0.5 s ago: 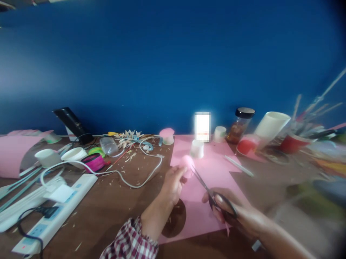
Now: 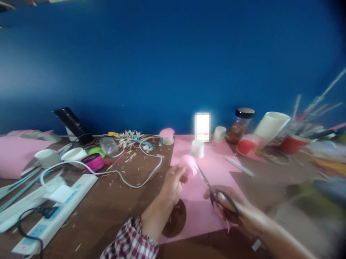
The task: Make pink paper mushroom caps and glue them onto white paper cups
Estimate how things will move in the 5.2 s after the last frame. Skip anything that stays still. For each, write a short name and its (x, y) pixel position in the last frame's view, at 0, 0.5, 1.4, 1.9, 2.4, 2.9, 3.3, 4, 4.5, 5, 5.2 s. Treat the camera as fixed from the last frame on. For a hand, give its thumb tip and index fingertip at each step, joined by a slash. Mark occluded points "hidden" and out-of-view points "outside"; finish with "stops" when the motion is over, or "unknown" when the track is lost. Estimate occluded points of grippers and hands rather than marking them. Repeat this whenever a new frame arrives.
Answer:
pink paper mushroom cap: (189, 165) (189, 165) (206, 179) (206, 179) (206, 180) (197, 172) (191, 167) stops
black-handled scissors: (213, 191) (214, 193) (231, 177) (229, 177) (228, 177) (236, 172) (218, 194) (217, 195) stops
left hand: (188, 165)/(186, 167) (188, 166)/(187, 166) (202, 177)/(202, 180) (203, 177)/(202, 179) (204, 177)/(204, 178) (196, 171)/(193, 172) (190, 167)/(188, 169) (190, 166)/(190, 169) (189, 165)/(187, 171) stops
right hand: (215, 193)/(206, 197) (215, 194)/(206, 199) (212, 183)/(215, 178) (213, 183)/(215, 178) (211, 185)/(215, 177) (221, 177)/(217, 173) (213, 194)/(204, 201) (213, 194)/(205, 202) (215, 194)/(206, 203) (210, 200)/(204, 205) (210, 202)/(202, 203)

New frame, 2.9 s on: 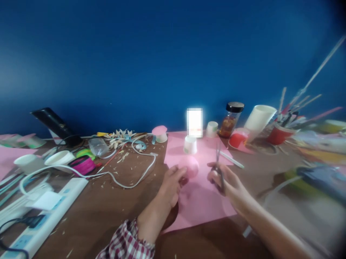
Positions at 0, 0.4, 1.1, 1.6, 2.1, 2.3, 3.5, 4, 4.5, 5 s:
pink paper mushroom cap: (189, 168) (183, 164) (180, 164) (181, 164) (181, 163) (183, 163) (185, 170) stops
black-handled scissors: (217, 168) (203, 190) stops
left hand: (188, 167)/(186, 168) (182, 164)/(181, 165) (182, 163)/(182, 166) (181, 162)/(180, 167) (182, 162)/(180, 170) (182, 163)/(180, 169) (185, 168)/(185, 173) stops
right hand: (211, 171)/(208, 167) (204, 188)/(196, 196) (204, 188)/(197, 196) (206, 188)/(198, 197) (201, 194)/(196, 200) (201, 196)/(195, 198) (203, 195)/(195, 196) (200, 193)/(194, 195) stops

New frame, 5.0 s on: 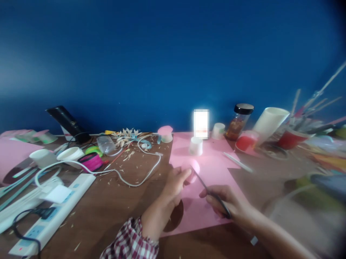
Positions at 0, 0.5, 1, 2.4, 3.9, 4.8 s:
pink paper mushroom cap: (191, 170) (189, 167) (192, 169) (189, 167) (199, 173) (204, 180)
black-handled scissors: (209, 192) (212, 193) (221, 195) (222, 177) stops
left hand: (191, 168)/(192, 173) (188, 167)/(189, 171) (191, 167)/(192, 173) (189, 167)/(185, 164) (200, 176)/(200, 169) (206, 184)/(204, 173)
right hand: (205, 195)/(202, 199) (211, 199)/(210, 192) (219, 205)/(224, 201) (234, 190)/(233, 188) (218, 172)/(210, 168) (209, 183)/(209, 187)

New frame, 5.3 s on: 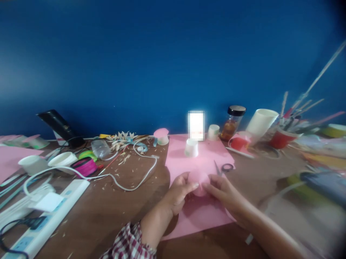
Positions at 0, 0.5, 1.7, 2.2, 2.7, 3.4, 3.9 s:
pink paper mushroom cap: (198, 182) (199, 182) (197, 142) (195, 144) (196, 144) (187, 136) hidden
white paper cup: (192, 148) (192, 148) (192, 148) (192, 148) (191, 148) (181, 141) (177, 134)
left hand: (200, 183)/(200, 176) (200, 185)/(200, 177) (185, 166)/(191, 170) stops

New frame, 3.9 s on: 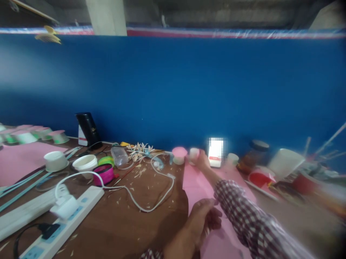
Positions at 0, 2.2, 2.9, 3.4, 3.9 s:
white paper cup: (194, 155) hidden (216, 203) (213, 199) (190, 182)
left hand: (214, 199)/(215, 202) (213, 198)/(211, 199) (229, 220)/(209, 193) (222, 208)/(212, 192) (200, 187)/(187, 173)

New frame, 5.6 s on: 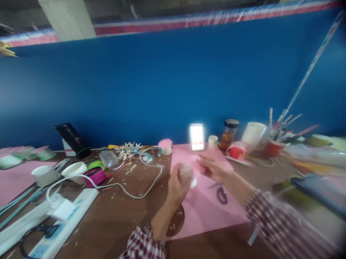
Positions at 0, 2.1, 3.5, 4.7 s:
pink paper mushroom cap: (197, 163) (204, 194) stops
white paper cup: (187, 176) (194, 175) (197, 177) (199, 179)
blue hot glue gun: (315, 191) (289, 180) (234, 177) (231, 178)
left hand: (188, 177)/(181, 164) (196, 181)/(189, 166) (198, 183)/(194, 169) (200, 184)/(195, 168)
right hand: (199, 158)/(193, 158) (285, 192)/(290, 204) (245, 185)/(244, 202) (240, 186)/(238, 198)

